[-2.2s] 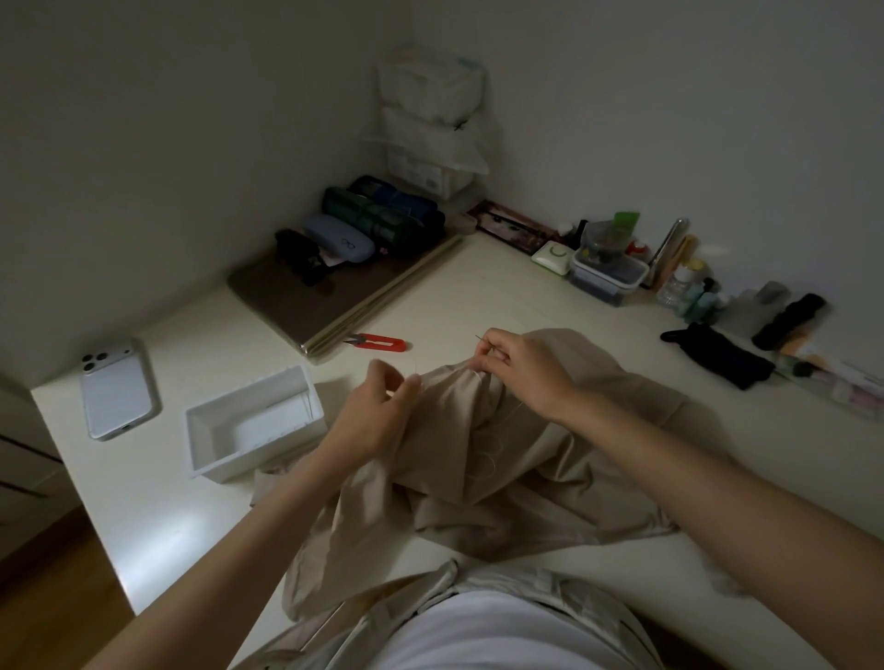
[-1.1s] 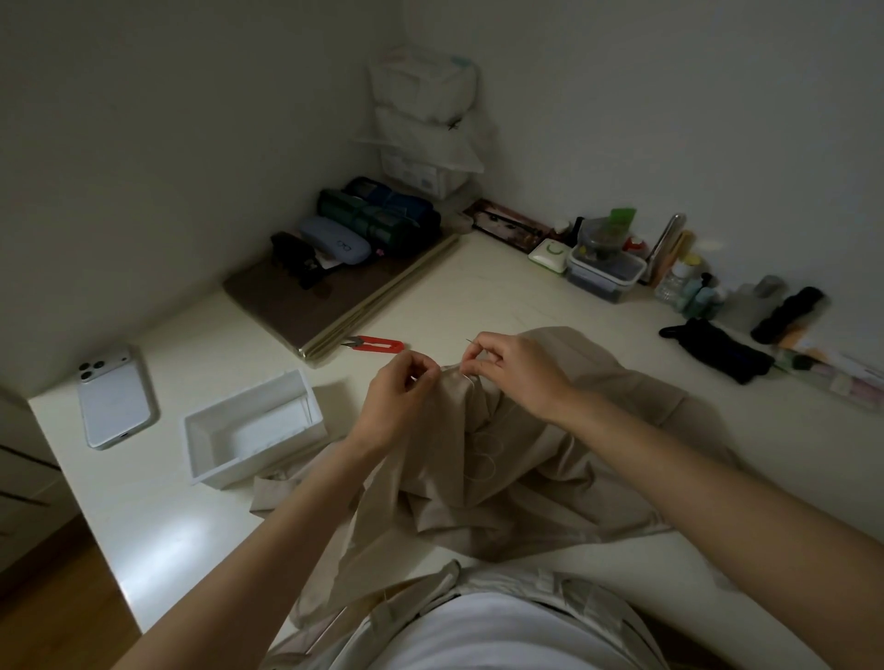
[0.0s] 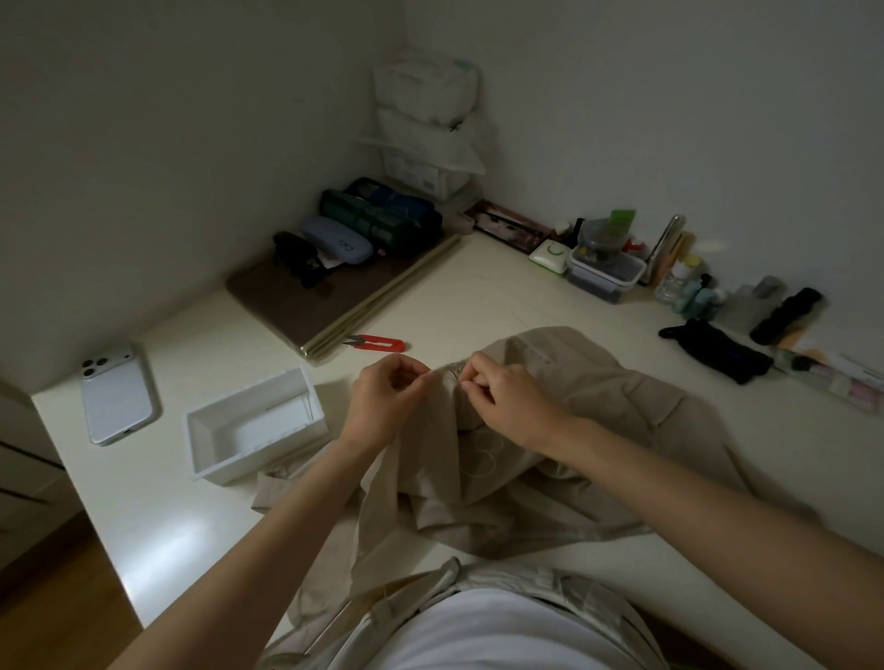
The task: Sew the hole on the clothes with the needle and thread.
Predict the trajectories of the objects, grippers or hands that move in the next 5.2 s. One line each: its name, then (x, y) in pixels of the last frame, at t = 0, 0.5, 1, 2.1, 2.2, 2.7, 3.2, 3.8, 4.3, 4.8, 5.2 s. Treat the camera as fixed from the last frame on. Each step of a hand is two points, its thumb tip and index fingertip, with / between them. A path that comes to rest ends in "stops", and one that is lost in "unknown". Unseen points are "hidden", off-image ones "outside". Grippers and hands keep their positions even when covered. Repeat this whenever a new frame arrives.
sewing needle with white thread: (460, 376) (451, 375) (445, 374) (442, 359) (441, 359) (448, 365) (445, 362) (422, 351) (414, 343) (409, 338) (401, 336)
left hand: (428, 373)/(429, 372) (443, 388)/(447, 389) (433, 385)/(436, 386) (451, 385)/(447, 382) (449, 380)/(447, 380) (411, 363)/(417, 369) (420, 370)/(424, 372) (437, 376)/(428, 362) (415, 360)/(416, 359) (416, 360)/(417, 352) (414, 348)/(415, 361)
right hand: (460, 382)/(460, 386) (449, 376)/(451, 380) (446, 381)/(442, 385) (458, 373)/(452, 379) (456, 376)/(451, 379) (457, 377)/(451, 383) (450, 380)/(450, 384) (436, 370)/(436, 371) (430, 365)/(424, 363) (425, 356)/(425, 360) (422, 377)/(416, 378)

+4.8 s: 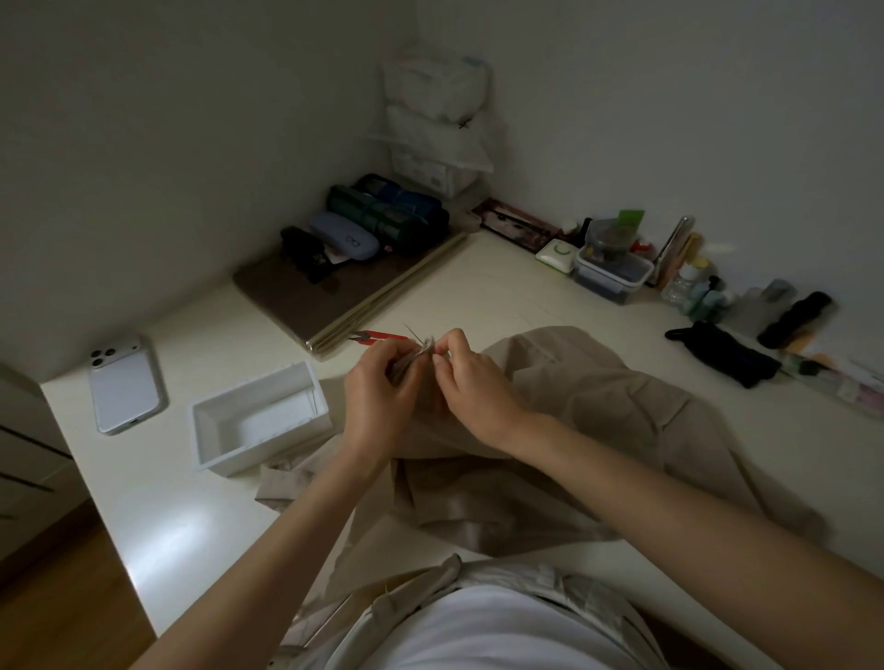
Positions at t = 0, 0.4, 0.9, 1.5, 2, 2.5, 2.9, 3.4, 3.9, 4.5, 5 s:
beige garment: (504, 459) (503, 459) (489, 455) (498, 456) (496, 459) (490, 455) (467, 464) (467, 464) (467, 464) (467, 464) (458, 465)
sewing needle with white thread: (414, 334) (407, 331) (379, 331) (410, 332) (428, 355) (441, 297) (363, 310) (363, 327) (326, 302) (325, 381) (335, 370)
left hand: (421, 356)/(422, 348) (419, 344)/(420, 357) (383, 332)/(388, 338) (415, 340)/(416, 342) (430, 367)/(428, 371) (408, 335)/(418, 346) (349, 307)/(368, 321) (349, 320)/(362, 338) (308, 299)/(317, 311) (326, 374)/(328, 401) (331, 357)/(335, 379)
right hand: (430, 352)/(430, 356) (427, 373)/(421, 374) (492, 419)/(505, 457) (493, 371)/(486, 354) (415, 331)/(411, 338) (433, 258)/(423, 273) (446, 283)/(429, 296) (365, 318)/(368, 341) (443, 335)/(447, 345) (456, 320)/(458, 334) (372, 376)/(382, 382)

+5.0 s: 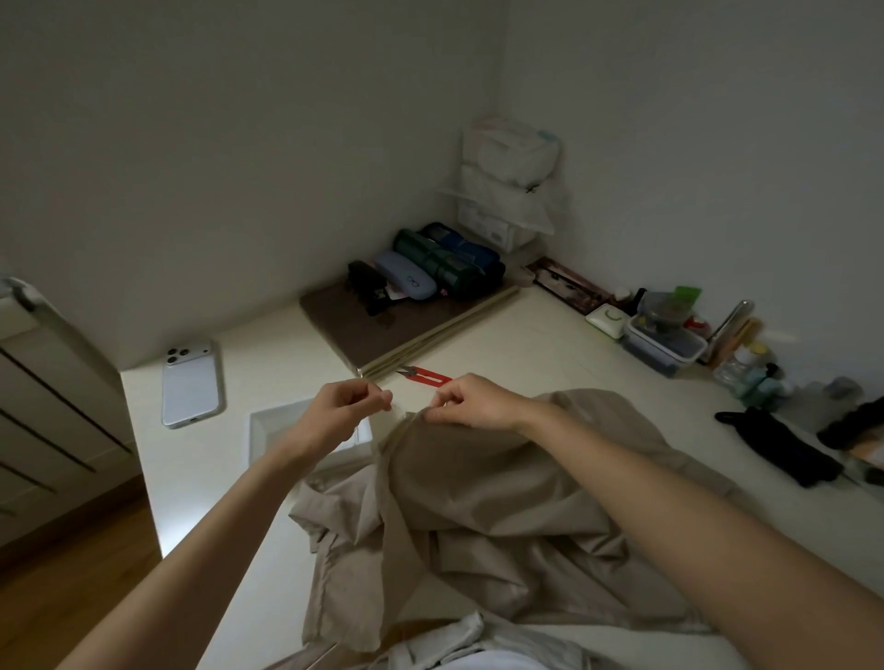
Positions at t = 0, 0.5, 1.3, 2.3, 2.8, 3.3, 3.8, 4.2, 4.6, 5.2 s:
beige garment: (497, 517) (503, 516) (518, 509) stops
sewing needle with white thread: (391, 402) (391, 387) hidden hidden hidden (469, 387) (459, 411) stops
left hand: (390, 390)/(389, 411) (390, 383)/(387, 399) (442, 415)/(436, 420) (427, 404)/(424, 403) (450, 415)/(446, 418) (455, 417)/(455, 421) (445, 409)/(448, 418) stops
right hand: (423, 414)/(430, 420) (446, 418)/(455, 423) (476, 411)/(481, 416) (479, 417)/(485, 421) (473, 420)/(479, 425) (482, 386)/(470, 375) (470, 405)/(461, 413) stops

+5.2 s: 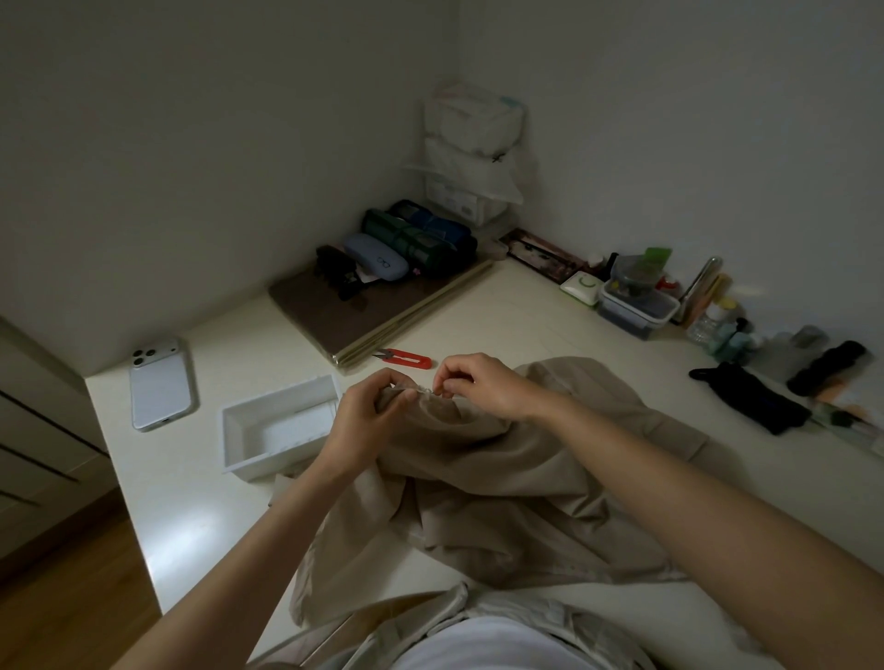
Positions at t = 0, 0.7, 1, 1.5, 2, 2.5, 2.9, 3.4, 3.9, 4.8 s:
sewing needle with white thread: (428, 391) (425, 390) (427, 391) (427, 379) (415, 385) (424, 386) (485, 364) (434, 364) (487, 434) (436, 366)
left hand: (414, 390)/(419, 393) (418, 394)/(422, 400) (421, 391)/(427, 399) (418, 382)/(423, 394) (422, 382)/(430, 393) (402, 385)/(408, 394) (393, 374)/(400, 381) (402, 367)/(412, 373) (386, 351)/(394, 363) (390, 343)/(397, 350)
right hand: (440, 381)/(431, 390) (430, 389)/(423, 392) (432, 390)/(427, 387) (431, 378)/(417, 364) (416, 396)/(411, 383) (425, 401)/(429, 410) (467, 380)/(473, 379) (416, 383)/(425, 392) (476, 444)/(482, 451) (427, 367)/(441, 385)

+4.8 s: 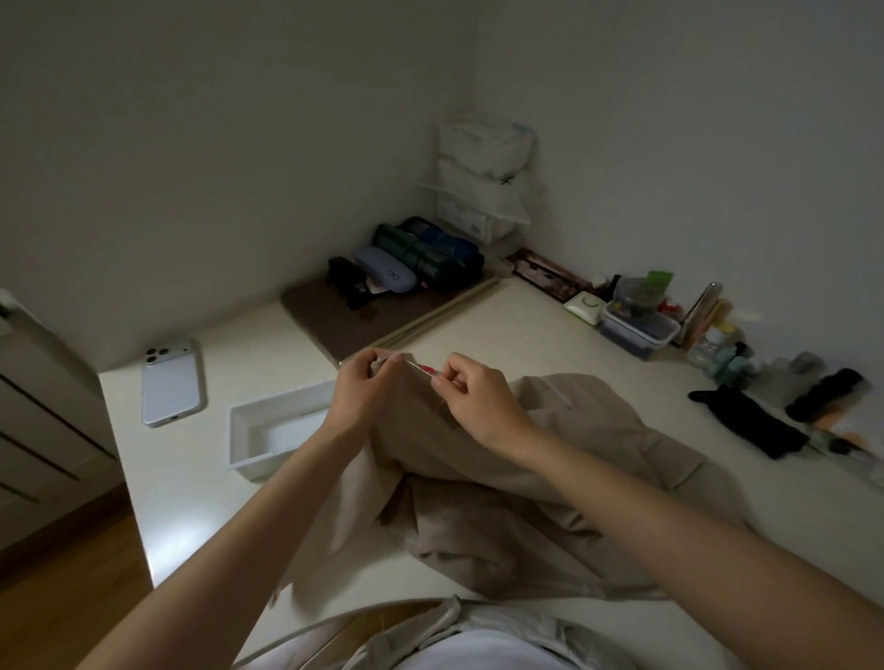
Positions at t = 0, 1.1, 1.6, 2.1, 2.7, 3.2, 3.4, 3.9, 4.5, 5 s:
sewing needle with white thread: (441, 373) (493, 456) (458, 373) (441, 376) (459, 363) (451, 360) (463, 359) (476, 353) (472, 360) (466, 358)
left hand: (397, 349)/(404, 356) (378, 338)/(385, 344) (393, 347)/(402, 352) (393, 345)/(401, 352) (416, 351)/(423, 358) (394, 373)/(393, 370) (395, 388)/(398, 389) (409, 402)/(401, 427) (379, 424)/(367, 437) (450, 380)/(425, 347)
right hand: (431, 374)/(444, 391) (491, 467)/(500, 476) (434, 382)/(436, 371) (420, 380)/(428, 390) (430, 373)/(426, 351) (431, 368)/(443, 379) (444, 366)/(456, 377) (462, 363)/(468, 374) (460, 376)/(465, 378) (453, 370)/(460, 373)

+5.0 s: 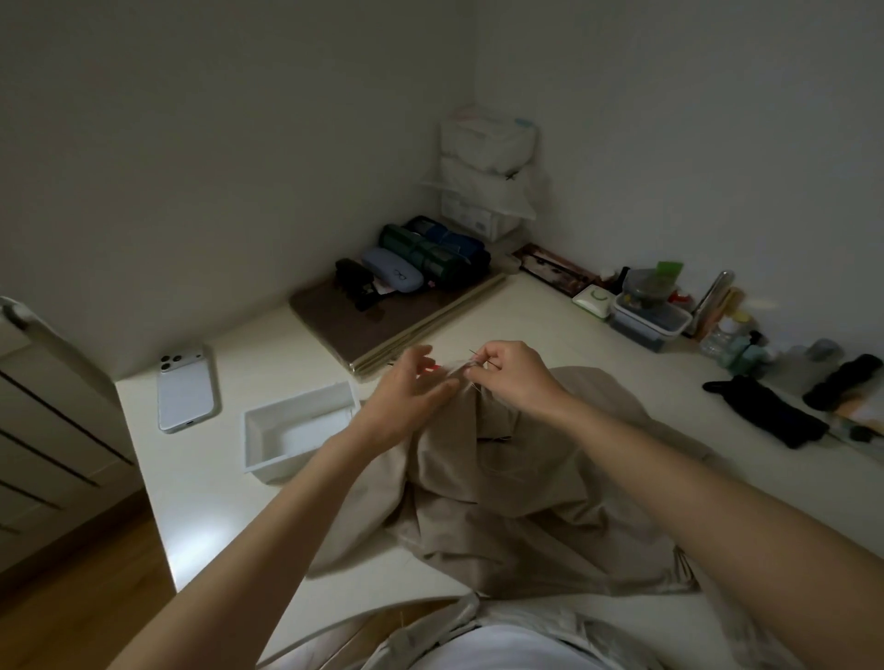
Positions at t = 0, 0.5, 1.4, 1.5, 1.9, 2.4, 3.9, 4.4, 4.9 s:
sewing needle with white thread: (477, 355) (471, 357) (465, 373) (465, 377) (452, 375) (443, 365) (422, 356) (439, 360) (461, 364)
left hand: (461, 377)/(435, 346) (441, 365)/(442, 372) (431, 359)/(433, 362) (428, 358)/(432, 362) (431, 364)/(433, 367) (439, 377)/(446, 372) (424, 359)/(429, 370) (439, 380)/(449, 376) (441, 393)/(446, 396)
right hand: (464, 368)/(471, 370) (461, 368)/(467, 370) (468, 364)/(462, 376) (466, 370)/(460, 381) (457, 374)/(455, 384) (451, 373)/(448, 380) (446, 429)/(448, 446) (448, 369)/(443, 369) (465, 338)/(452, 350)

